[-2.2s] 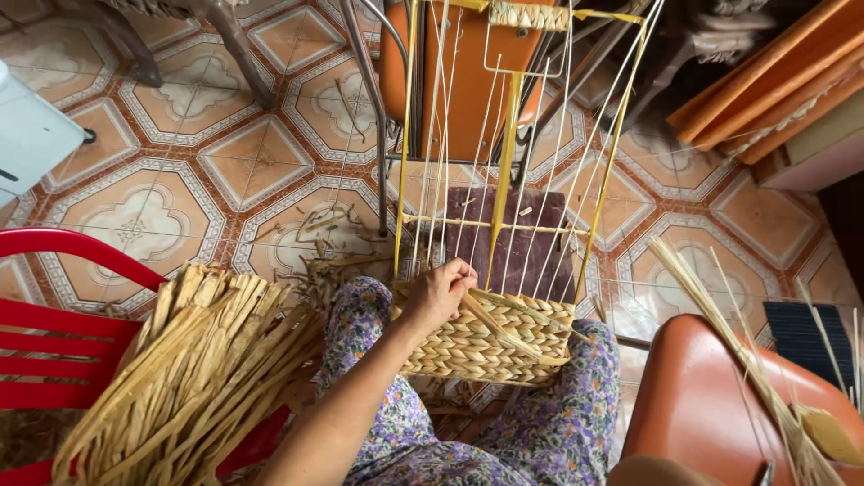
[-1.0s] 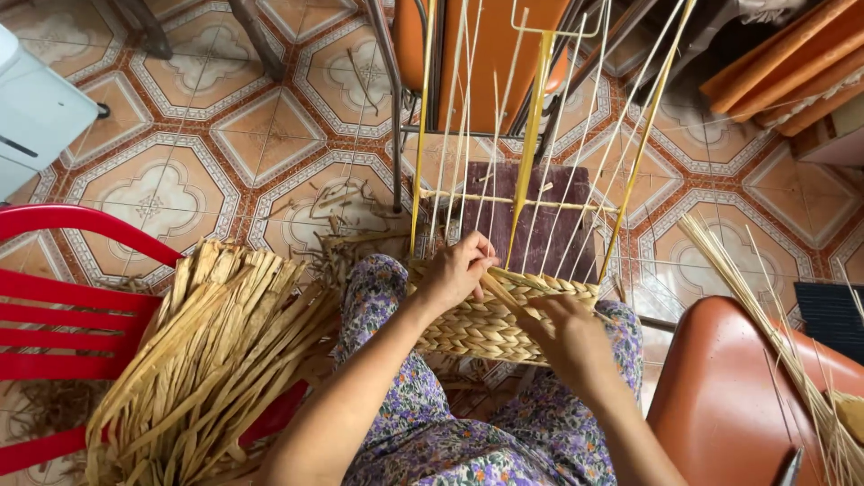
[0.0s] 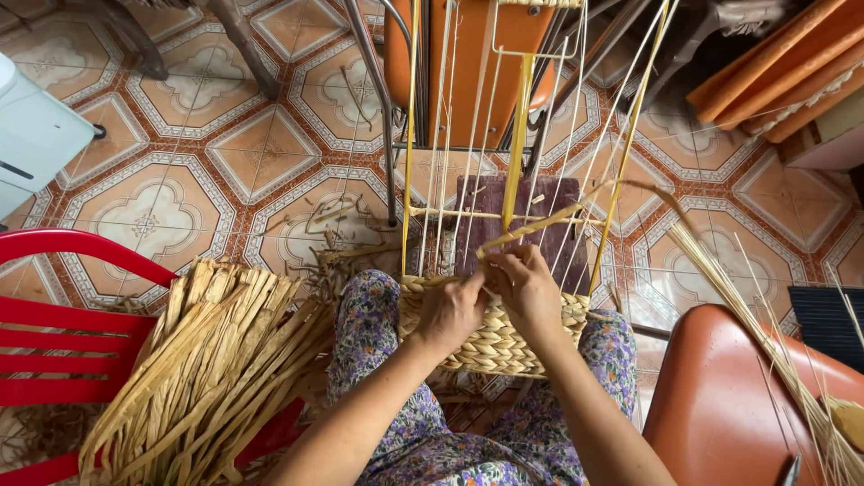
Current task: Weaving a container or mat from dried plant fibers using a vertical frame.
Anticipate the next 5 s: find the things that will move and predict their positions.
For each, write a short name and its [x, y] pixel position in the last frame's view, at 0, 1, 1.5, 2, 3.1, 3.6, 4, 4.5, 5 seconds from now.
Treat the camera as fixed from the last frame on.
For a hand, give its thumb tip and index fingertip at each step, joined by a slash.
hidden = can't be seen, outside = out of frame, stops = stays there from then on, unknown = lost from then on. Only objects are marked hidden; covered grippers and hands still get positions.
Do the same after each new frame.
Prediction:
dried fiber strand: [587, 200] [521, 245] [595, 311] [600, 314] [585, 298] [606, 314] [575, 274] [592, 275] [614, 310]
left hand: [488, 283]/[486, 276] [487, 273]/[489, 276] [453, 250]/[459, 244] [485, 288]/[509, 276] [516, 270]/[521, 273] [530, 298]/[523, 295] [517, 278]/[516, 277] [522, 273]/[521, 278] [530, 266]/[531, 276]
right hand: [494, 267]/[496, 256] [558, 279]/[549, 280] [653, 310]/[636, 304] [566, 309]/[558, 304] [554, 288]/[563, 282] [548, 302]/[552, 296] [539, 280]/[535, 264] [590, 281]/[574, 276] [577, 302]/[591, 301]

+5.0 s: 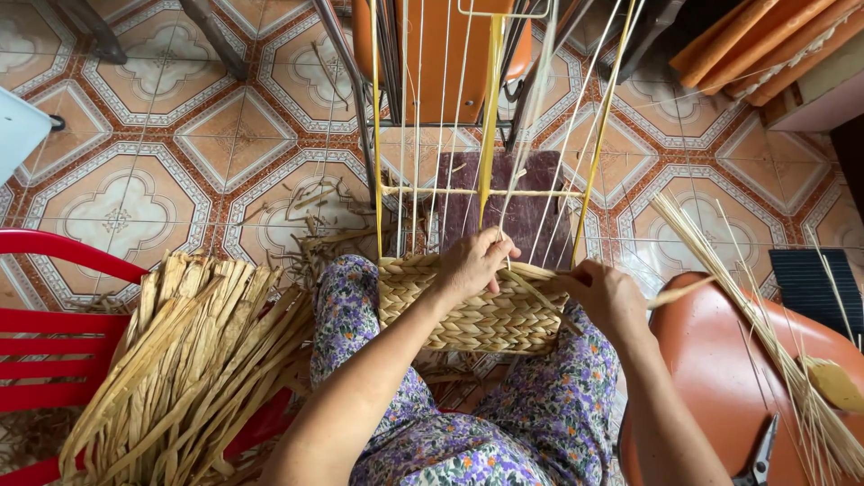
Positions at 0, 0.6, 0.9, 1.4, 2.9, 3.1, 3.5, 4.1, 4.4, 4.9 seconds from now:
dried fiber strand: [594, 286] [596, 288] [587, 278] [567, 298] [582, 306] [583, 307] [585, 338] [605, 338] [610, 339] [611, 334]
long dried fiber strand: hidden hidden hidden hidden [240, 351] [230, 349] [240, 307] [812, 271] [674, 329] [681, 311]
left hand: [509, 246]/[511, 256] [519, 273]/[523, 242] [519, 254]/[514, 257] [508, 251]/[512, 259] [271, 342]/[269, 336] [255, 326]/[257, 323] [292, 276]/[297, 260] [525, 273]/[525, 260] [531, 263]/[527, 262] [530, 270]/[537, 259]
right hand: [558, 280]/[572, 278] [556, 284]/[549, 278] [549, 261]/[545, 245] [543, 265]/[539, 252] [581, 276]/[575, 284] [580, 279]/[574, 284] [556, 280]/[554, 262] [786, 303]/[788, 282] [588, 278]/[588, 269] [537, 274]/[546, 263]

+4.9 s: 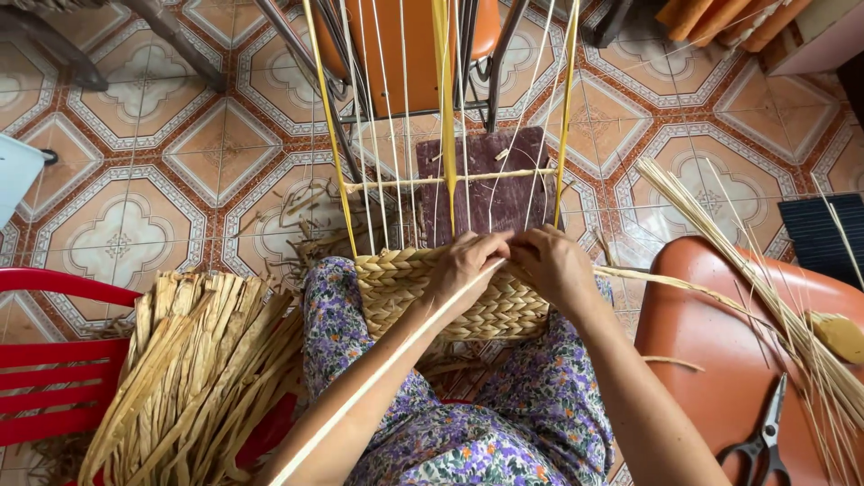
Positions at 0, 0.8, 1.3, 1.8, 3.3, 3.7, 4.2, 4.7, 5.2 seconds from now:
dried fiber strand: [587, 311] [577, 220] [574, 231] [595, 255] [569, 292] [570, 303] [581, 260] [550, 189] [544, 188]
long dried fiber strand: [655, 279] [664, 293] [654, 322] [655, 322] [644, 235] [652, 245] stops
left hand: [502, 255]/[507, 243] [507, 236]/[505, 242] [508, 242]/[511, 244] [519, 239]/[520, 241] [525, 236]/[527, 244] [534, 238]/[534, 245] [529, 246]/[539, 227] [541, 245]/[532, 244] [526, 235]/[524, 234]
right hand: [510, 258]/[519, 246] [534, 246]/[529, 242] [589, 236]/[572, 232] [563, 256]/[568, 251] [566, 246]/[557, 243] [549, 255]/[560, 250] [563, 281]/[569, 273] [547, 242]/[536, 227] [549, 213]/[538, 206]

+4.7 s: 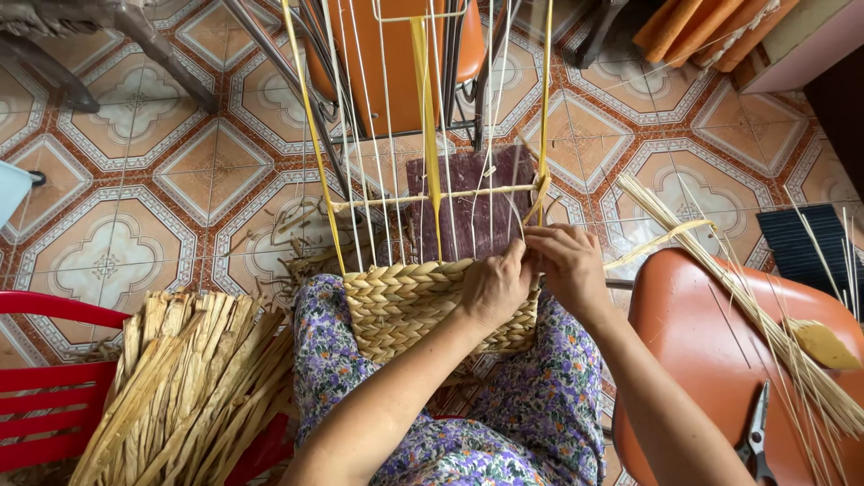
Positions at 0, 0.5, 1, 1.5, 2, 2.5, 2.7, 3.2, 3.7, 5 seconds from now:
dried fiber strand: [540, 200] [535, 199] [550, 214] [573, 267] [518, 276] [525, 288] [525, 288] [545, 294] [526, 281] hidden
long dried fiber strand: [648, 246] [645, 251] [650, 266] [660, 264] [649, 251] [603, 200] [595, 187] [505, 220] [490, 323] [495, 326]
left hand: [533, 255]/[524, 254] [519, 245]/[516, 244] [526, 245]/[529, 244] [554, 266]/[550, 245] [532, 238]/[538, 243] [530, 242]/[525, 237] [527, 238]/[520, 233] [514, 280]/[515, 271] [470, 346]/[474, 368] [480, 251]/[476, 249]
right hand: [539, 252]/[527, 237] [540, 223]/[529, 217] [586, 234]/[576, 235] [613, 264]/[606, 267] [551, 258]/[548, 250] [544, 258]/[538, 241] [537, 265]/[528, 241] [538, 261]/[527, 252] [553, 251]/[534, 235] [531, 246]/[529, 236]

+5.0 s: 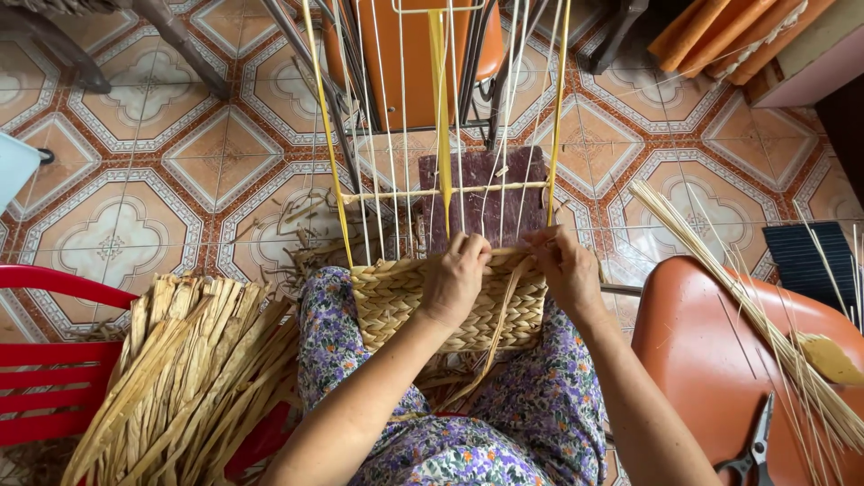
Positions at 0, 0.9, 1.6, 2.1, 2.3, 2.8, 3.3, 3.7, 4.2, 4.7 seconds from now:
long dried fiber strand: [499, 324] [450, 217] [416, 170] [389, 210] [382, 210] [381, 207] [382, 209] [386, 261] [394, 301] [389, 303]
left hand: [488, 249]/[484, 247] [487, 230]/[501, 234] [457, 214]/[461, 164] [492, 273]/[478, 250] [476, 268]/[482, 247] [485, 237]/[495, 236] [498, 258]/[498, 243] [454, 285]/[436, 274] [208, 323]/[204, 314] [232, 347]/[230, 331]
right hand: [539, 246]/[538, 236] [522, 244]/[525, 239] [519, 241]/[518, 242] [525, 238]/[525, 232] [543, 229]/[538, 230] [512, 246]/[513, 239] [508, 254]/[504, 246] [505, 244]/[508, 242] stops

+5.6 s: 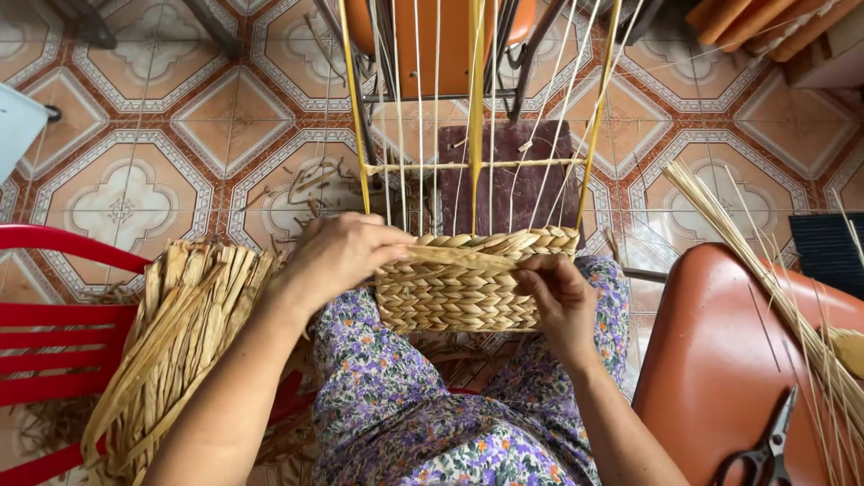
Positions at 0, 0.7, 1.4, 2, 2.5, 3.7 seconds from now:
long dried fiber strand: [432, 270] [432, 270] [402, 266] [408, 267] [403, 257] hidden
long dried fiber strand: [337, 254] [334, 263] [336, 267] stops
left hand: [411, 261]/[415, 251] [124, 287]/[109, 274] [508, 239]/[508, 229] [524, 227]/[521, 223] [515, 219]/[510, 223] [510, 202]/[509, 200]
right hand: [525, 275]/[524, 269] [565, 267]/[563, 263] [545, 228]/[543, 208] [543, 245]/[545, 241] [535, 242]/[535, 236] [523, 218]/[521, 213]

